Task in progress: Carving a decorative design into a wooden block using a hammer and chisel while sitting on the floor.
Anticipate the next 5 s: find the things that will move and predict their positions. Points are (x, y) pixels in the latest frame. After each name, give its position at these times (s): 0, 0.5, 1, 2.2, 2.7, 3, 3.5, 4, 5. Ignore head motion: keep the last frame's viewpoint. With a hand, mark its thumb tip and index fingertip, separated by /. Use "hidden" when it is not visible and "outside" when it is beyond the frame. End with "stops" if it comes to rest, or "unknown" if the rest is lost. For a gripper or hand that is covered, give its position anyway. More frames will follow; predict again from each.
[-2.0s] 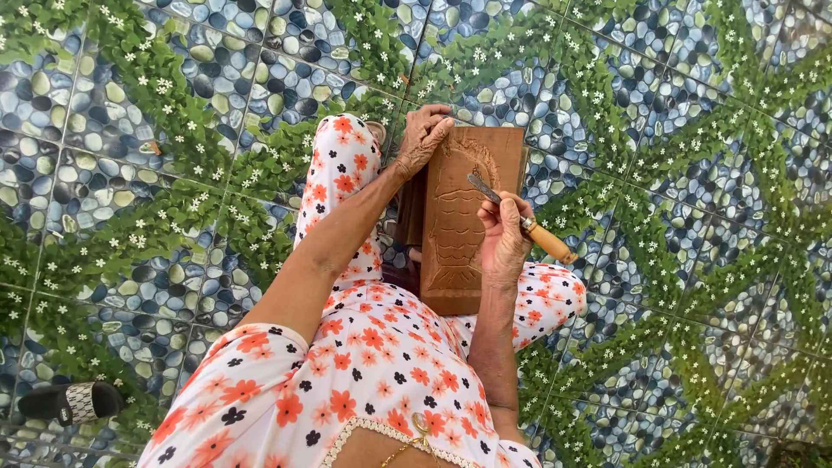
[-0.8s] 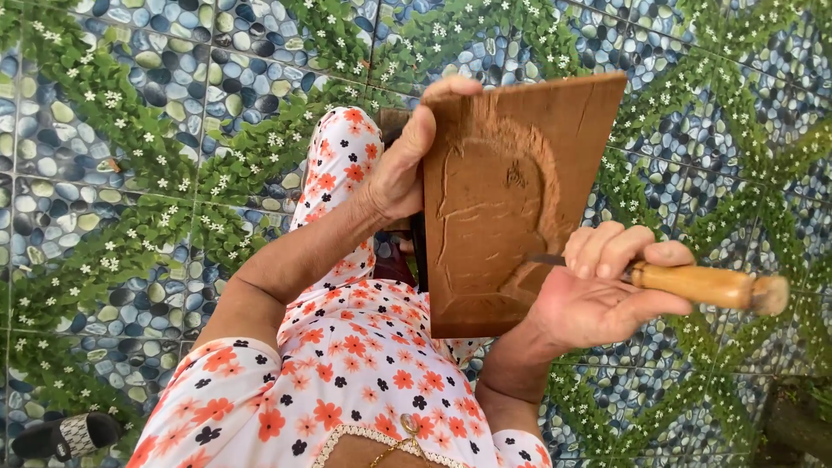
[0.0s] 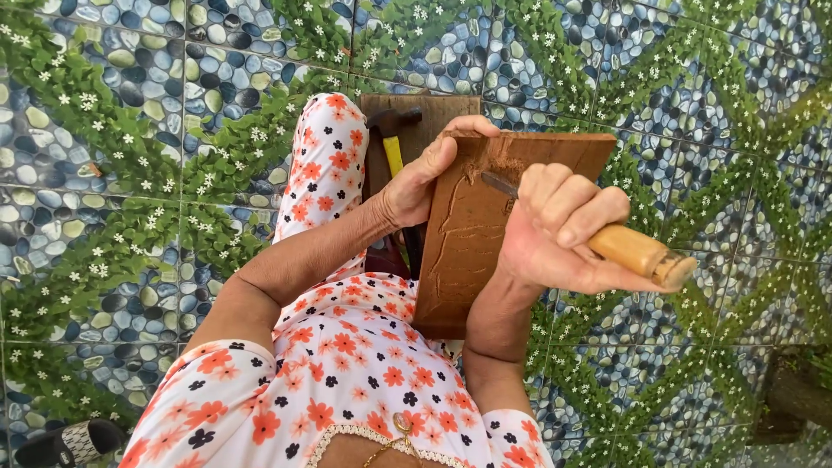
carved wooden board: (489, 230) (502, 211) (500, 210) (503, 217) (506, 227) (503, 226) (500, 220) (498, 221) (503, 228)
wooden-handled chisel: (585, 231) (495, 263) (467, 255) (468, 246) (481, 264) (474, 261) (474, 258) (481, 259) (493, 264)
left hand: (451, 142)/(490, 133) (439, 119)/(484, 108) (436, 115)/(483, 108) (446, 124)/(498, 114) (459, 143)/(507, 136) (451, 134)/(496, 127) (441, 131)/(489, 122) (439, 133)/(488, 124) (484, 220)/(494, 140)
right hand: (657, 289)/(567, 239) (466, 274)/(479, 254) (451, 273)/(455, 249) (464, 263)/(472, 228) (478, 287)/(489, 248) (473, 281)/(476, 246) (473, 279)/(471, 245) (481, 282)/(475, 248) (490, 290)/(486, 241)

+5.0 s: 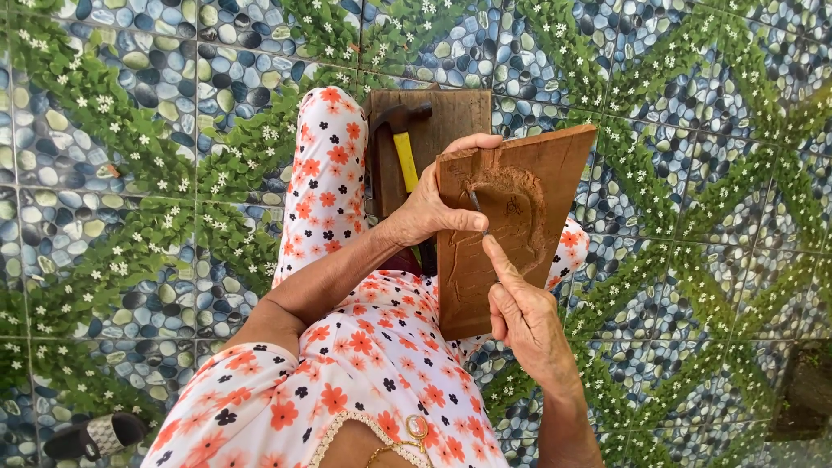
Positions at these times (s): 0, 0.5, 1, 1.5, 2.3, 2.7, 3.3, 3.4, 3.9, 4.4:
wooden-handled chisel: (498, 264) (479, 258) (469, 248) (471, 248) (471, 247) (476, 257) (501, 254) (499, 251) (480, 242) (493, 258)
left hand: (487, 222)/(497, 141) (480, 206)/(484, 141) (485, 199)/(483, 126) (482, 194)/(480, 124) (419, 130)/(483, 126) (420, 130)/(483, 127) (438, 143)/(496, 143) (439, 140)/(494, 139) (428, 134)/(481, 127) (424, 129)/(478, 127)
right hand: (495, 290)/(491, 241) (473, 281)/(476, 240) (465, 267)/(467, 232) (466, 264)/(467, 227) (469, 263)/(468, 222) (474, 277)/(471, 237) (502, 283)/(493, 235) (498, 279)/(492, 231) (474, 262)/(470, 221) (490, 280)/(484, 237)

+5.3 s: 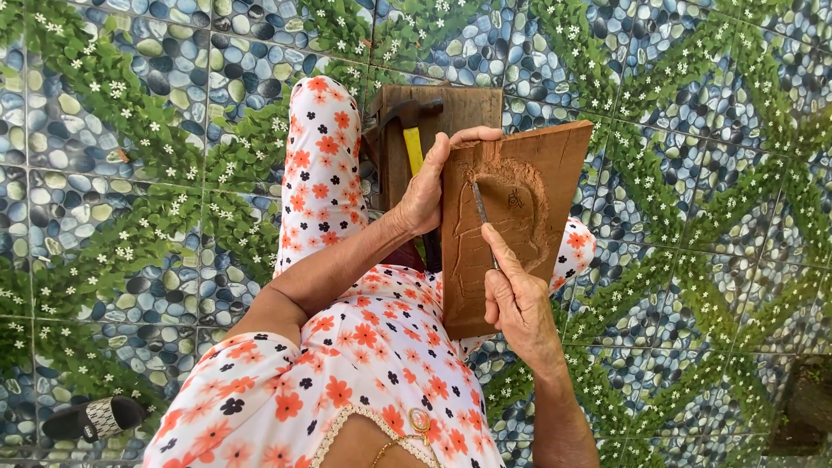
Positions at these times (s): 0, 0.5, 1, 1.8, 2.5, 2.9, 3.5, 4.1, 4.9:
wooden-handled chisel: (494, 257) (489, 243) (491, 242) (500, 258) (492, 245) (489, 240) (500, 256) (498, 258) (493, 247)
right hand: (492, 275)/(485, 232) (489, 264)/(481, 220) (488, 257)/(480, 216) (498, 274)/(488, 231) (491, 260)/(483, 219) (490, 257)/(481, 218) (498, 274)/(490, 232) (496, 274)/(486, 232) (494, 263)/(483, 222)

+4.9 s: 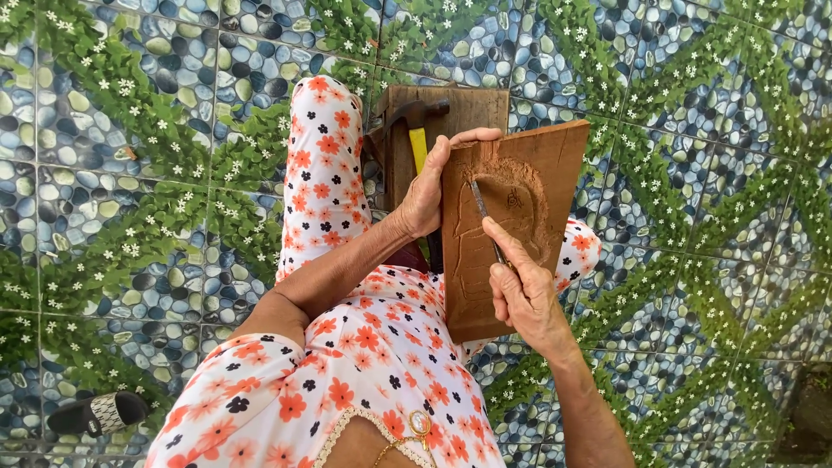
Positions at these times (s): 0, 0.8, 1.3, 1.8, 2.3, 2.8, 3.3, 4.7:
carved wooden board: (510, 225) (507, 227) (505, 230) (508, 230) (508, 230) (506, 234) (509, 236) (509, 243)
wooden-handled chisel: (498, 252) (497, 246) (512, 243) (505, 257) (498, 253) (498, 249) (501, 261) (498, 263)
left hand: (443, 135)/(495, 131) (446, 134)/(494, 131) (445, 136)/(497, 134) (445, 139)/(495, 136) (447, 138)/(495, 135) (445, 142)/(493, 140) (449, 144)/(498, 143) (450, 153)/(497, 150)
right hand: (498, 268)/(488, 227) (497, 258)/(488, 216) (513, 262)/(505, 217) (501, 273)/(491, 233) (497, 266)/(486, 227) (499, 261)/(492, 220) (499, 276)/(491, 237) (496, 277)/(487, 238)

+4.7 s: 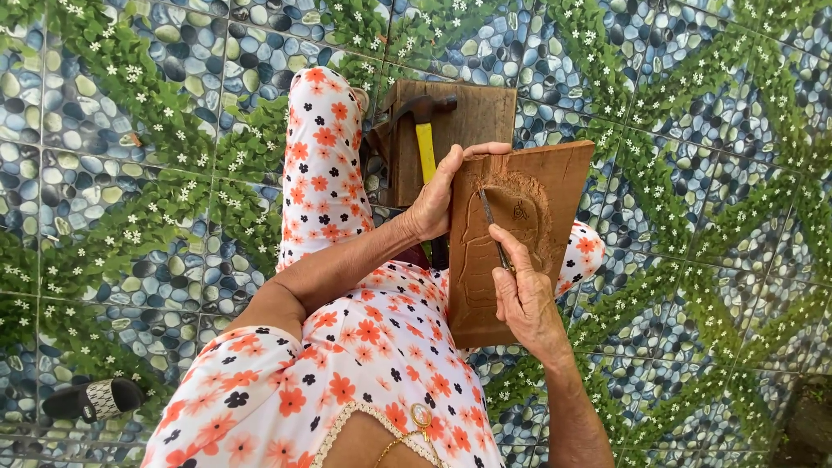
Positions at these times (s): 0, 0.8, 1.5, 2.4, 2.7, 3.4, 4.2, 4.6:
carved wooden board: (514, 238) (515, 238) (518, 242) (519, 240) (520, 242) (545, 240) (544, 278) (559, 269)
wooden-handled chisel: (502, 257) (502, 248) (509, 257) (499, 250) (509, 261) (537, 257) (540, 335) (562, 316)
left hand: (458, 145)/(505, 145) (461, 143)/(508, 143) (468, 144)/(512, 145) (465, 144)/(510, 145) (467, 146)/(512, 146) (506, 122)/(565, 139) (510, 180)/(549, 180) (545, 171)/(578, 181)
right hand: (499, 272)/(492, 232) (497, 258)/(495, 219) (507, 269)/(499, 230) (495, 259)/(496, 219) (505, 273)/(505, 233) (529, 273)/(534, 227) (533, 342)/(530, 326) (565, 323)/(554, 300)

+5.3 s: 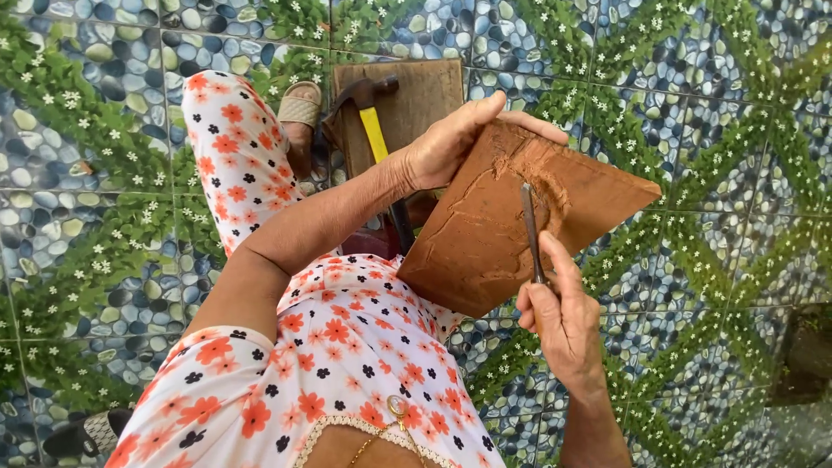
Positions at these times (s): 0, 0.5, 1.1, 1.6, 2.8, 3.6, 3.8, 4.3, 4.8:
carved wooden board: (514, 218) (522, 219) (526, 223) (514, 212) (515, 226) (512, 215) (498, 204) (491, 194) (536, 181)
wooden-handled chisel: (537, 269) (538, 259) (557, 255) (533, 246) (549, 260) (568, 243) (582, 250) (558, 246) (632, 201)
left hand: (503, 99)/(563, 142) (536, 102)/(587, 141) (551, 113)/(593, 154) (552, 102)/(580, 134) (538, 113)/(578, 155) (525, 95)/(552, 124) (492, 89)/(523, 115) (488, 167)/(483, 119) (469, 97)/(467, 129)
right hand: (538, 290)/(548, 239) (536, 277)/(542, 230) (556, 286)/(557, 229) (532, 264)/(535, 221) (547, 283)/(551, 231) (568, 263)/(577, 215) (573, 262)/(606, 214) (539, 236)/(554, 220) (603, 194)/(621, 180)

